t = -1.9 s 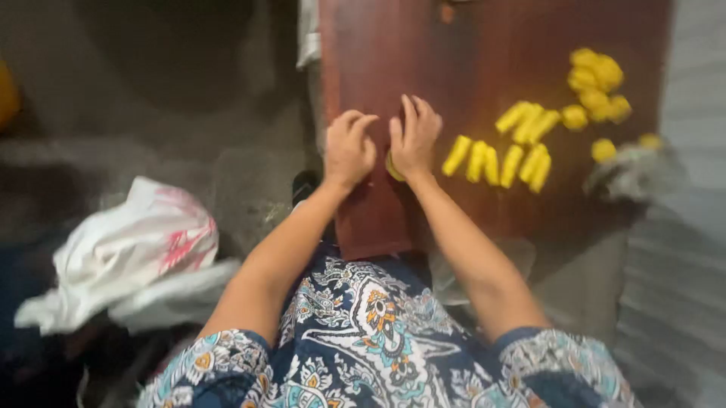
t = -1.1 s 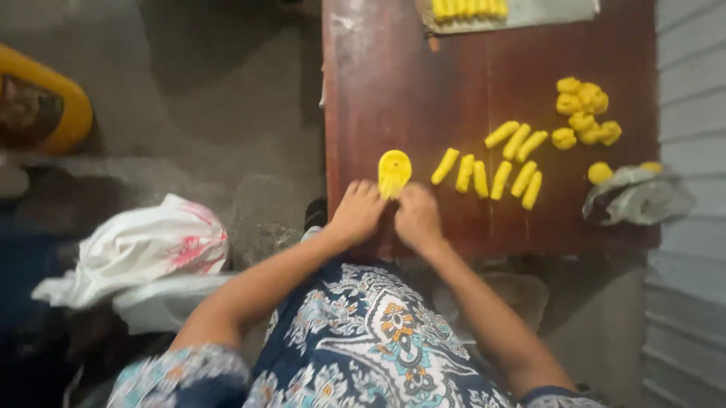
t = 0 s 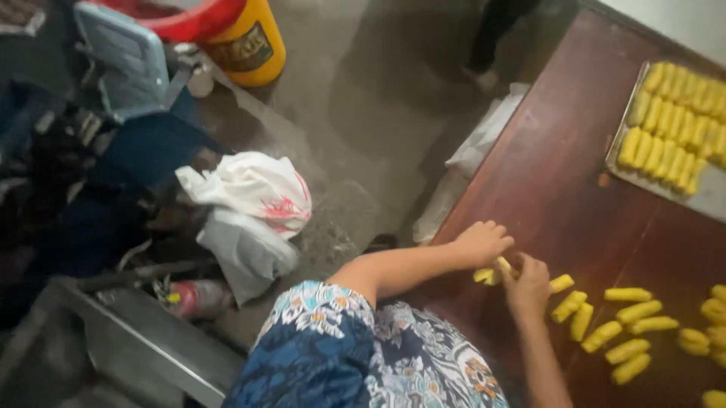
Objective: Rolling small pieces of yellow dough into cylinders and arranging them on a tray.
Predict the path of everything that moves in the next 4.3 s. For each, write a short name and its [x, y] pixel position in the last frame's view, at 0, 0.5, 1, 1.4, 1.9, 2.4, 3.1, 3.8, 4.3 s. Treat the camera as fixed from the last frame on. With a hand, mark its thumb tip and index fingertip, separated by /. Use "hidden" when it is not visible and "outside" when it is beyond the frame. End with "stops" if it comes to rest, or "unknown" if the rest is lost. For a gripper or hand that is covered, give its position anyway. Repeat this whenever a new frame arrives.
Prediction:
yellow dough piece: [495, 270] [492, 275] [502, 257] [511, 276] [613, 277] stops
yellow dough piece: [693, 341] [693, 341] [693, 341] [693, 341] [695, 339] [517, 259] [498, 259] [503, 258] [506, 264]
left hand: [499, 262]/[501, 248] [502, 215]/[508, 199] [505, 224]/[516, 210] [509, 226]/[517, 212] [513, 228]/[518, 215] [503, 219]/[508, 208] [496, 211]/[503, 199] [488, 226]/[508, 209] [468, 297]/[489, 283]
right hand: [501, 262]/[517, 261] [523, 233]/[547, 227] [522, 230]/[559, 228] [514, 278]/[524, 271] [687, 355]/[707, 337] [516, 262]/[536, 257] [507, 212]/[538, 200] [534, 244]/[551, 232] [488, 310]/[496, 291]

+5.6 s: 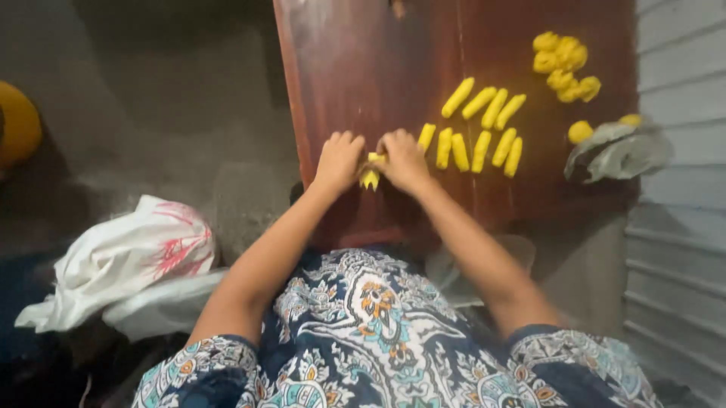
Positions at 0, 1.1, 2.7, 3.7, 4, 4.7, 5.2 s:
yellow dough piece: [373, 167] hidden [491, 299] [519, 89] stops
yellow dough piece: [580, 133] hidden hidden [577, 104] [525, 75] [347, 105] [353, 99]
left hand: [367, 175]/[359, 159] [523, 242]/[528, 229] [478, 204]/[482, 194] [366, 90]/[363, 76] [361, 90]/[357, 77] [321, 107]/[331, 82] [349, 117]/[348, 77]
right hand: [370, 172]/[382, 158] [516, 267]/[543, 258] [507, 282]/[502, 271] [569, 113]/[588, 90] [509, 91]/[522, 64] [344, 128]/[359, 107] [464, 139]/[472, 134]

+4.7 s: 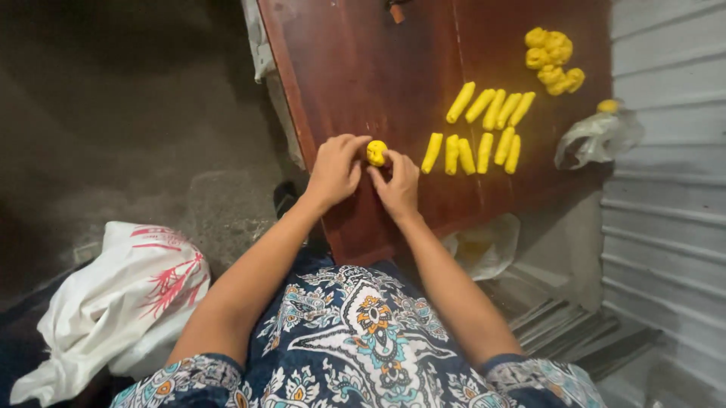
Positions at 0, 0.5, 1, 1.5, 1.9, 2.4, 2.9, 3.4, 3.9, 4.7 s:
yellow dough piece: [377, 152] [386, 150] [395, 164] [379, 170] [368, 174] [385, 159] [387, 166] [387, 178] [387, 182] [366, 152]
left hand: [356, 160]/[365, 138] [383, 167]/[382, 131] [390, 182]/[405, 147] [318, 184]/[298, 160] [307, 199]/[296, 176] [376, 201]/[382, 175] [379, 199]/[381, 180] [382, 161]/[377, 151] [385, 186]/[376, 162] [314, 178]/[312, 159]
right hand: [372, 170]/[387, 152] [492, 180]/[500, 177] [500, 193]/[507, 183] [347, 128]/[358, 95] [351, 112]/[365, 81] [396, 196]/[389, 174] [397, 183]/[394, 165] [387, 162]/[393, 151] [391, 177]/[395, 155] [361, 122]/[382, 93]

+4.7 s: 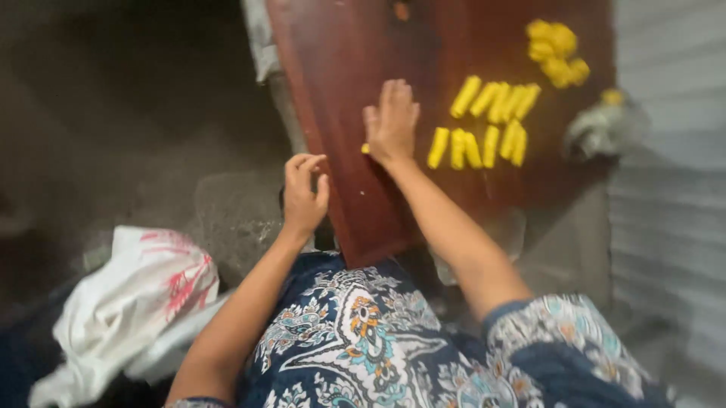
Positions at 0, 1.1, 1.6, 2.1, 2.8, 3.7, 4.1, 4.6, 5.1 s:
yellow dough piece: [372, 148] [417, 107] stops
yellow dough piece: [577, 71] [585, 69] [370, 189] [369, 193] [367, 198] [395, 191] [366, 213] [374, 199] [374, 201]
left hand: [321, 176]/[319, 157] [378, 147]/[379, 129] [320, 157]/[319, 142] [267, 176]/[261, 163] [332, 220]/[337, 200] [392, 207]/[390, 182] [364, 187]/[362, 180] [366, 188]/[356, 180] [371, 196]/[357, 169]
right hand: [365, 118]/[386, 89] [584, 67]/[589, 57] [377, 188]/[380, 173] [334, 148]/[343, 114] [378, 173]/[378, 151] [411, 205]/[404, 188] [361, 193]/[371, 182] [373, 188]/[376, 173] [375, 192]/[375, 170]

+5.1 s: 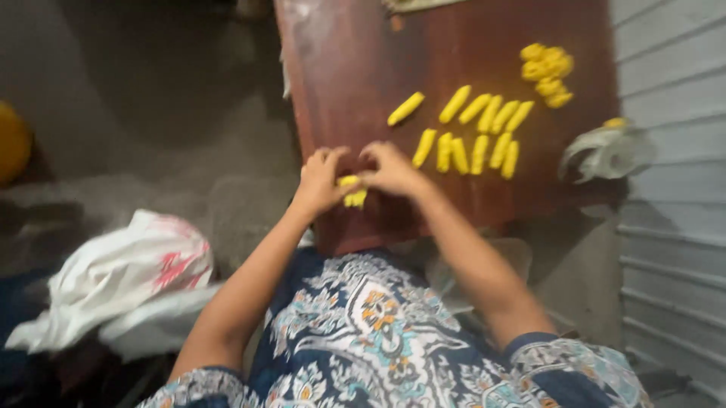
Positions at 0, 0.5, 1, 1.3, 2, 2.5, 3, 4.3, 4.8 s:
yellow dough piece: [405, 109] [405, 109] [405, 109] [405, 109] [412, 90] [367, 68] [370, 6] outside outside
yellow dough piece: [353, 189] [354, 218] [349, 201] [392, 181] hidden hidden [402, 126] stops
left hand: [350, 184]/[340, 156] [281, 174]/[272, 149] [270, 190]/[260, 166] [263, 240]/[250, 220] [185, 191]/[177, 171] [241, 81]/[246, 49] [362, 15]/[370, 4] outside outside
right hand: [355, 181]/[359, 163] [328, 230]/[338, 196] [322, 206]/[331, 173] [399, 170]/[404, 157] [399, 92]/[420, 105] [383, 68]/[384, 56] [371, 17]/[385, 8] [539, 66]/[559, 62] [468, 98]/[472, 106]

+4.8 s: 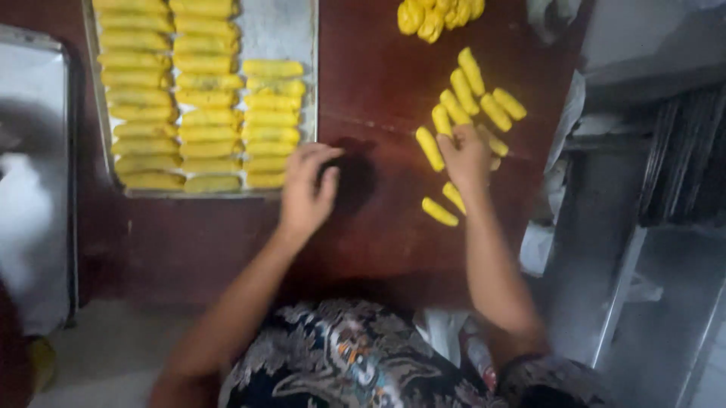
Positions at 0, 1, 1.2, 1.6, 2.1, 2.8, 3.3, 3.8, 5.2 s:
yellow dough piece: [430, 148] [430, 148] [414, 138] [375, 112] [264, 34] [248, 20] stops
yellow dough piece: [472, 71] [472, 71] [472, 71] [472, 71] [472, 71] [472, 71] [472, 71] [472, 71] [448, 74]
yellow dough piece: [442, 121] [280, 43] [253, 40] stops
yellow dough piece: [455, 108] [455, 108] [455, 108] [455, 108] [455, 108] [416, 86] [267, 16] hidden outside
yellow dough piece: [464, 91] [464, 91] [464, 91] [464, 91] [464, 91] [464, 91] [464, 91] [455, 86] outside
left hand: [331, 165]/[333, 146] [259, 52]/[260, 42] [268, 60]/[263, 16] [369, 120]/[372, 83] [246, 36]/[250, 26] [388, 103]/[392, 57] [239, 7]/[240, 0] [299, 37]/outside [315, 34]/outside
right hand: [444, 129]/[455, 129] [300, 54]/[306, 34] [398, 108]/[413, 90] [387, 121]/[390, 108] [286, 44]/[285, 26] [427, 99]/[431, 81] [280, 20]/[283, 7] [462, 71]/[478, 58] [447, 88]/[459, 71]

